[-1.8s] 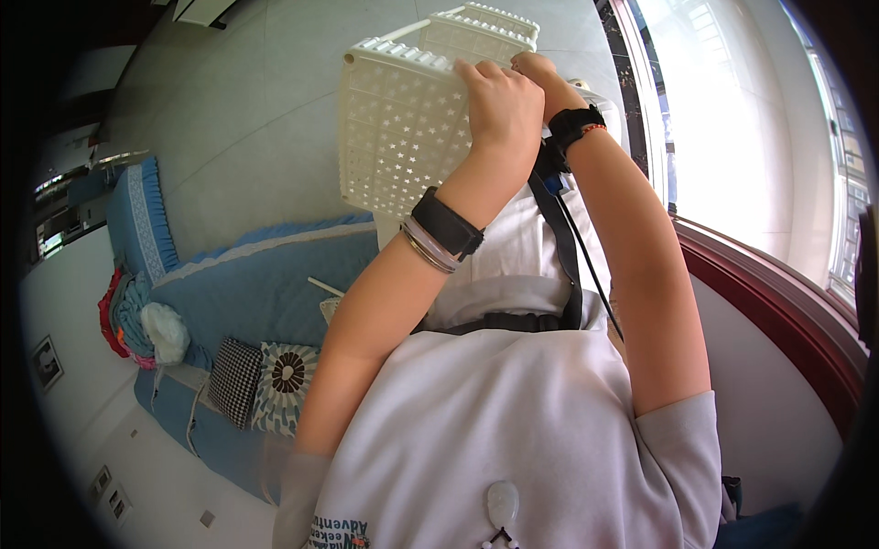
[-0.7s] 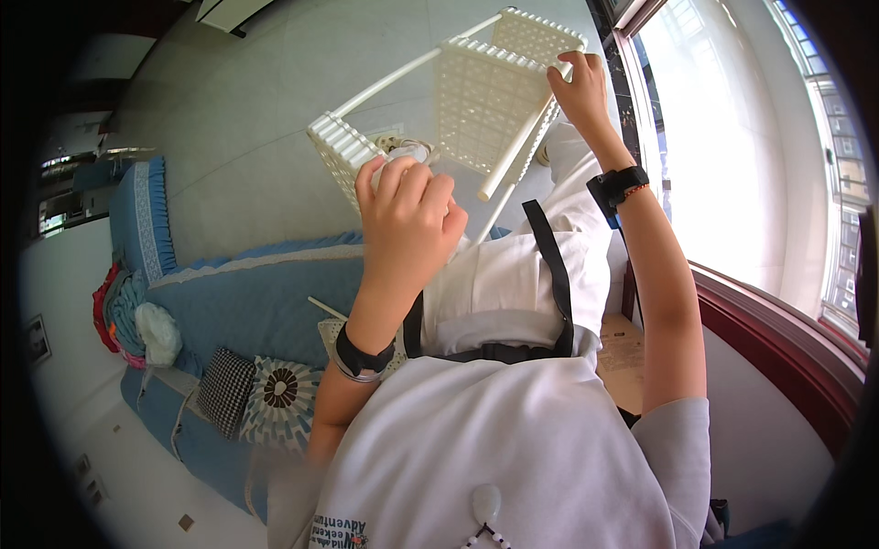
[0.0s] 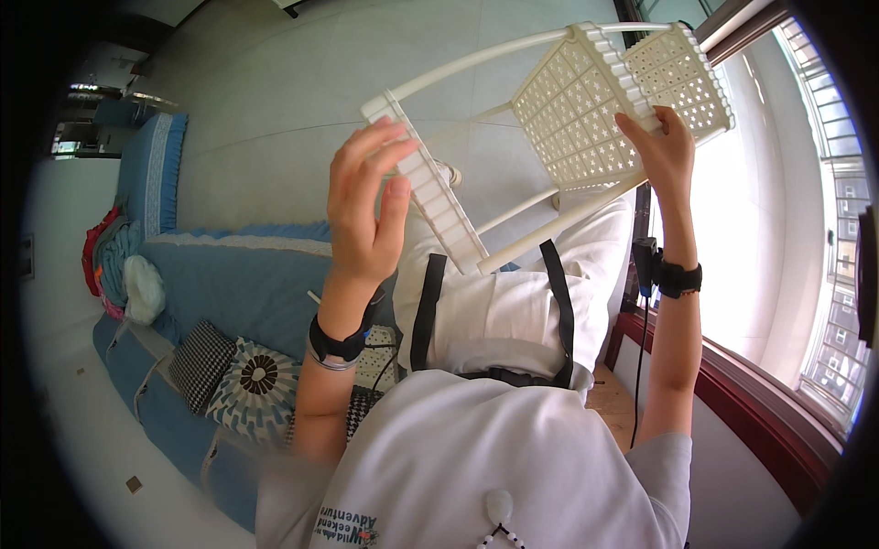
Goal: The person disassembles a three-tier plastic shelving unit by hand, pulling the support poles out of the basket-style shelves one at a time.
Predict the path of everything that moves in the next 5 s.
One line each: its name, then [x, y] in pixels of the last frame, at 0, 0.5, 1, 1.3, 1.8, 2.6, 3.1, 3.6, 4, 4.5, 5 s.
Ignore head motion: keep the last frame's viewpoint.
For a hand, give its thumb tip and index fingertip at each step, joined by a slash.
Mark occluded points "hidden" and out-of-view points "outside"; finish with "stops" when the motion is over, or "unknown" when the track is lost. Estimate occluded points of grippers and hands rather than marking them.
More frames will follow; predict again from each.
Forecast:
cream plastic shelving unit with wheels: [611, 107] [634, 187] [620, 184] [616, 187] [618, 184] [607, 179] [600, 181] [594, 177] [597, 176] [587, 163] [621, 150]
cream perforated basket shelf: [429, 185] [425, 200] [433, 195] [429, 208] [437, 199] [441, 200] [444, 209] [435, 202] [437, 203] [423, 199] [424, 230]
cream plastic support pole: [478, 59] [513, 146] [533, 199] [527, 209] [534, 227] [538, 226] [526, 232] [522, 225] [525, 222] [530, 229] [593, 204]
cream plastic support pole: [560, 226] [531, 303] [533, 308] [530, 312] [534, 308] [526, 303] [529, 304] [521, 300] [516, 300] [504, 299] [552, 285]
cream plastic support pole: [516, 210] [505, 230] [502, 223] [501, 219] [498, 212] [494, 205] [489, 208] [480, 205] [479, 207] [459, 184] [493, 177]
cream plastic support pole: [474, 118] [478, 126] [483, 136] [477, 140] [477, 132] [465, 130] [460, 134] [456, 131] [456, 131] [445, 107] [477, 96]
left hand: [404, 176]/[412, 145] [421, 179]/[431, 159] [457, 223]/[469, 208] [461, 235]/[466, 221] [486, 249]/[475, 243] [493, 254]/[478, 249] [494, 260]/[489, 247] [464, 265]/[473, 244] [465, 263]/[470, 241] [463, 280]/[464, 264] [398, 301]/[401, 298]
right hand: [617, 115]/[641, 115] [611, 231]/[631, 239] [577, 212]/[593, 190] [495, 225]/[516, 216] [530, 233]/[543, 219] [547, 219]/[555, 216] [515, 240]/[532, 234] [489, 247]/[508, 240] [485, 246]/[494, 244] [474, 236]/[494, 244] [545, 184]/[571, 209]

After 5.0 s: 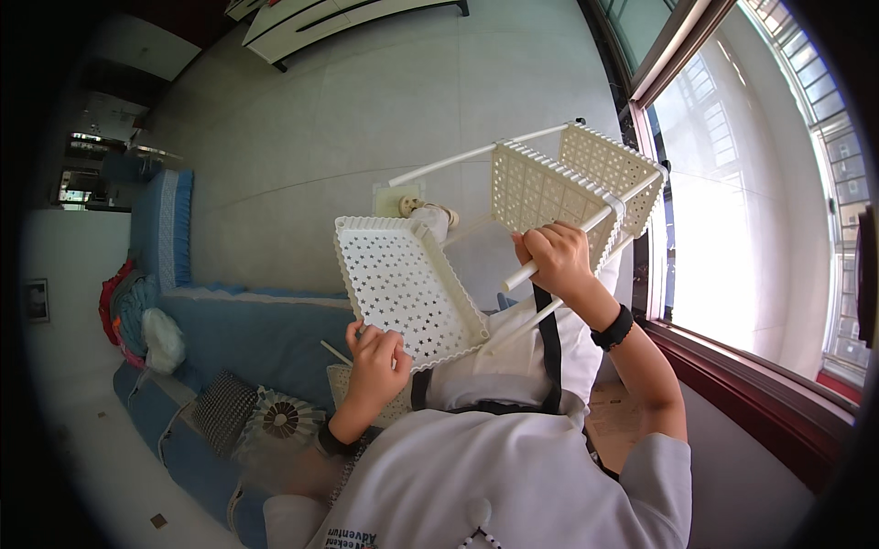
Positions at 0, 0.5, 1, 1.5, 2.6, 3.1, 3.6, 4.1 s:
cream plastic shelving unit with wheels: [580, 189] [568, 199] [568, 194] [553, 194] [555, 191] [558, 189] [562, 191] [608, 232]
cream perforated basket shelf: [407, 291] [430, 288] [343, 285] [339, 415] [313, 402] stops
cream plastic support pole: [559, 246] [541, 262] [543, 265] [548, 260] [543, 277] [538, 274] [534, 284] [461, 237]
cream plastic support pole: [527, 325] [519, 335] [516, 334] [516, 338] hidden hidden [541, 311] [466, 321]
cream plastic support pole: [464, 235] [452, 247] [440, 257] [434, 259] [431, 244] [438, 249] [448, 242] hidden
cream plastic support pole: [441, 163] [428, 189] [426, 182] [419, 188] [429, 175] [426, 181] [431, 181] [454, 163]
left hand: [397, 349]/[399, 347] [430, 364]/[425, 353] [365, 332]/[353, 331] [361, 415]/[358, 428] [532, 300]/[518, 267] [532, 304]/[504, 305] [524, 316]/[497, 316] [416, 243]/[409, 241]
right hand: [512, 234]/[538, 254] [495, 266]/[517, 279] [497, 264]/[518, 276] [505, 261]/[527, 276] [519, 282]/[524, 277] [514, 285]/[517, 274] [590, 241]/[592, 201] [551, 249]/[561, 211]

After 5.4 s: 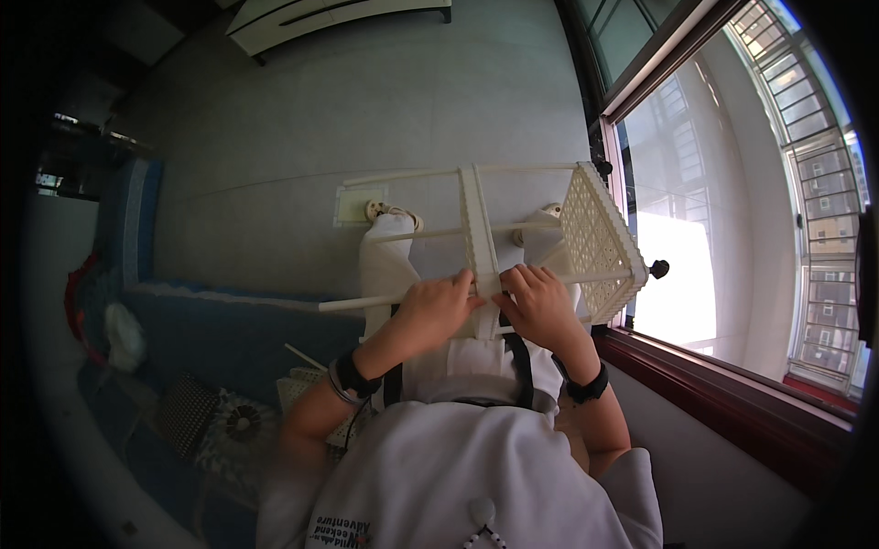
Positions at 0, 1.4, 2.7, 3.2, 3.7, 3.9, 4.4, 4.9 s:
cream plastic shelving unit with wheels: [547, 244] [520, 252] [541, 246] [541, 237] [538, 245] [533, 238] stops
cream plastic support pole: [398, 299] [280, 381] hidden hidden hidden hidden hidden hidden
cream plastic support pole: [419, 339] [409, 339] [419, 339] [406, 320] [364, 319] [367, 306] [365, 301] [365, 309]
cream plastic support pole: [419, 235] [403, 245] [418, 246] [414, 253] [382, 295] [363, 319] stops
cream plastic support pole: [402, 173] [392, 184] [401, 180] [397, 180] [394, 234] [399, 240] stops
left hand: [478, 301]/[463, 286] [283, 378]/[279, 375] [463, 345]/[468, 334] [453, 328]/[464, 314] [455, 333]/[451, 313] [454, 312]/[447, 294] [451, 306]/[445, 283] [452, 309]/[441, 287]
right hand: [497, 296]/[510, 287] [512, 285]/[517, 273] [523, 293]/[526, 282] [504, 319]/[514, 306] [489, 329]/[518, 320] [480, 311]/[505, 300] [475, 301]/[501, 295] [471, 305]/[499, 299]

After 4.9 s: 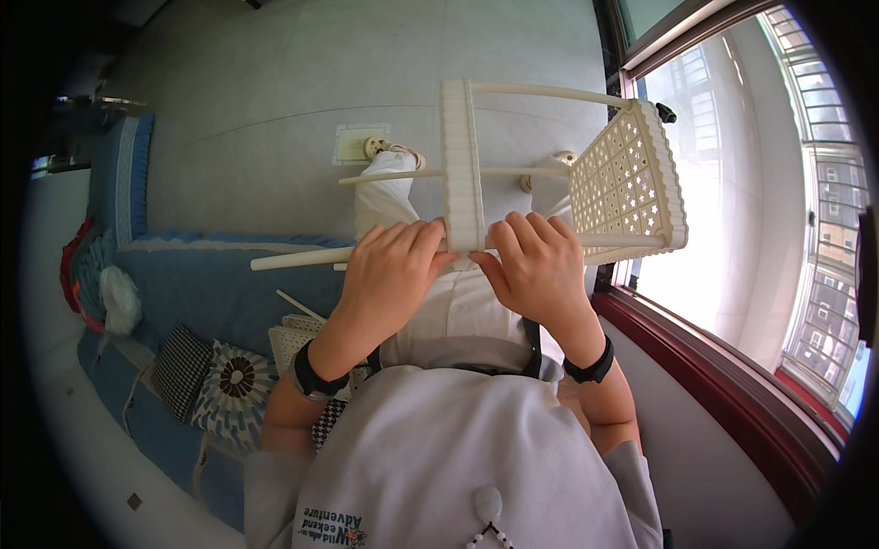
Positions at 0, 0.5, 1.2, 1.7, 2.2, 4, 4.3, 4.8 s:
cream plastic support pole: [349, 254] [347, 246] [351, 252] [351, 253] [348, 258] [299, 354] [303, 356] hidden
cream plastic support pole: [341, 266] [341, 266] [342, 265] hidden hidden [392, 248] [389, 252] [401, 230]
cream plastic support pole: [391, 176] [390, 175] [393, 173] [395, 165] [391, 166] [396, 162] [391, 166] [404, 145]
left hand: [450, 256]/[439, 230] [451, 254]/[440, 227] [451, 255]/[442, 224] [454, 261]/[435, 233] [446, 266]/[425, 249] [320, 352]/[321, 344] [331, 357]/[332, 351] [335, 305]/[334, 307]
right hand: [472, 252]/[505, 248] [471, 248]/[505, 246] [474, 252]/[506, 246] [474, 258]/[507, 254] [464, 264]/[496, 263] [497, 231]/[528, 234] [496, 232]/[527, 234] [495, 241]/[526, 240]

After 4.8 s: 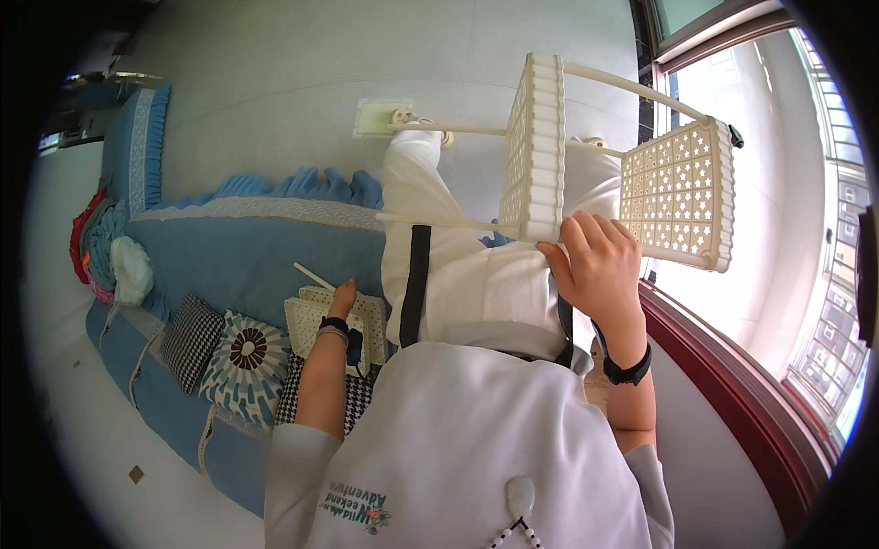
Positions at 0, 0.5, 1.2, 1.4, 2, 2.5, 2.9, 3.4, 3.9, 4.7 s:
cream plastic shelving unit with wheels: [607, 173] [602, 172] [602, 177] [607, 174] [589, 151] [580, 185] stops
cream plastic support pole: [437, 221] [427, 226] [425, 240] [428, 235] [432, 229] [391, 224] [391, 221] [392, 233] [387, 216] [387, 231]
cream plastic support pole: [445, 128] [435, 132] [434, 144] [441, 151] [441, 160] [377, 275] [378, 276] [379, 276] [373, 272] [381, 268]
cream plastic support pole: [319, 280] [311, 283] [319, 322] hidden hidden hidden hidden hidden hidden hidden
left hand: [353, 279]/[351, 281] [346, 291]/[350, 295] [354, 297]/[349, 289] [408, 239]/[406, 224] [470, 242]/[469, 232] [475, 241]/[479, 217] [485, 245]/[485, 190] [486, 252]/[475, 224] [463, 213]/[454, 214] [455, 234]/[463, 211]
right hand: [537, 241]/[570, 243] [538, 241]/[570, 245] [536, 234]/[565, 237] [539, 197]/[566, 200] [524, 241]/[532, 236] [510, 242]/[536, 232] [499, 233]/[527, 229] [503, 246]/[531, 238] [490, 243]/[522, 228] [490, 251]/[523, 237]

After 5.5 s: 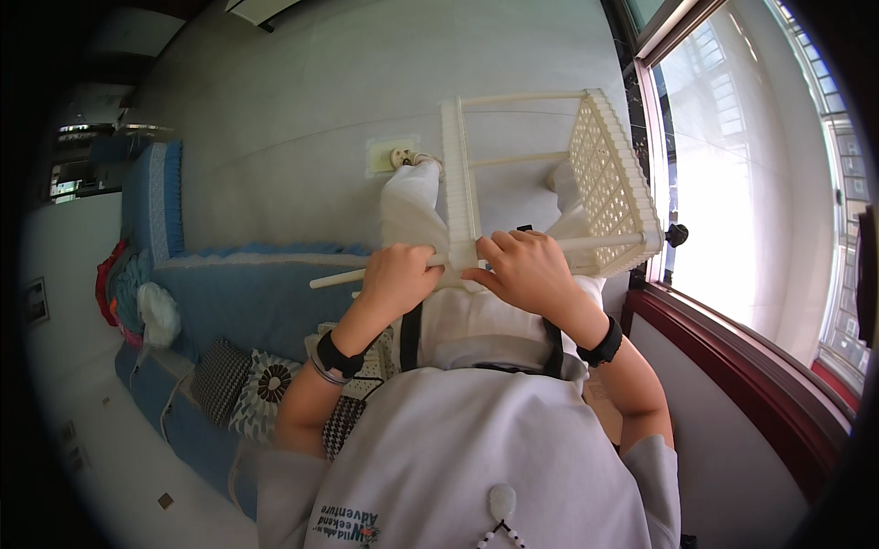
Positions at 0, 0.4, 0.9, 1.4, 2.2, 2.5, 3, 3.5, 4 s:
cream plastic shelving unit with wheels: [538, 187] [561, 186] [550, 186] [566, 191] [557, 171] [563, 179] [569, 186] [555, 198] [569, 198]
cream plastic support pole: [378, 272] [289, 300] [345, 360] hidden hidden hidden hidden hidden hidden
cream plastic support pole: [357, 295] [427, 277] [422, 275] [434, 280] [405, 266] [395, 262] [394, 263] [401, 301] [399, 270]
left hand: [431, 261]/[416, 264] [303, 293]/[303, 304] [359, 362]/[358, 357] [454, 289]/[462, 270] [430, 272]/[439, 255] [459, 269]/[468, 253] [462, 257]/[459, 254] [468, 293]/[457, 292] [465, 269]/[459, 261]
right hand: [468, 273]/[495, 252] [513, 243]/[540, 231] [506, 235]/[531, 223] [516, 229]/[531, 214] [508, 258]/[521, 249] [509, 264]/[519, 258] [493, 277]/[516, 264] [489, 298]/[512, 285] [492, 285]/[513, 274]

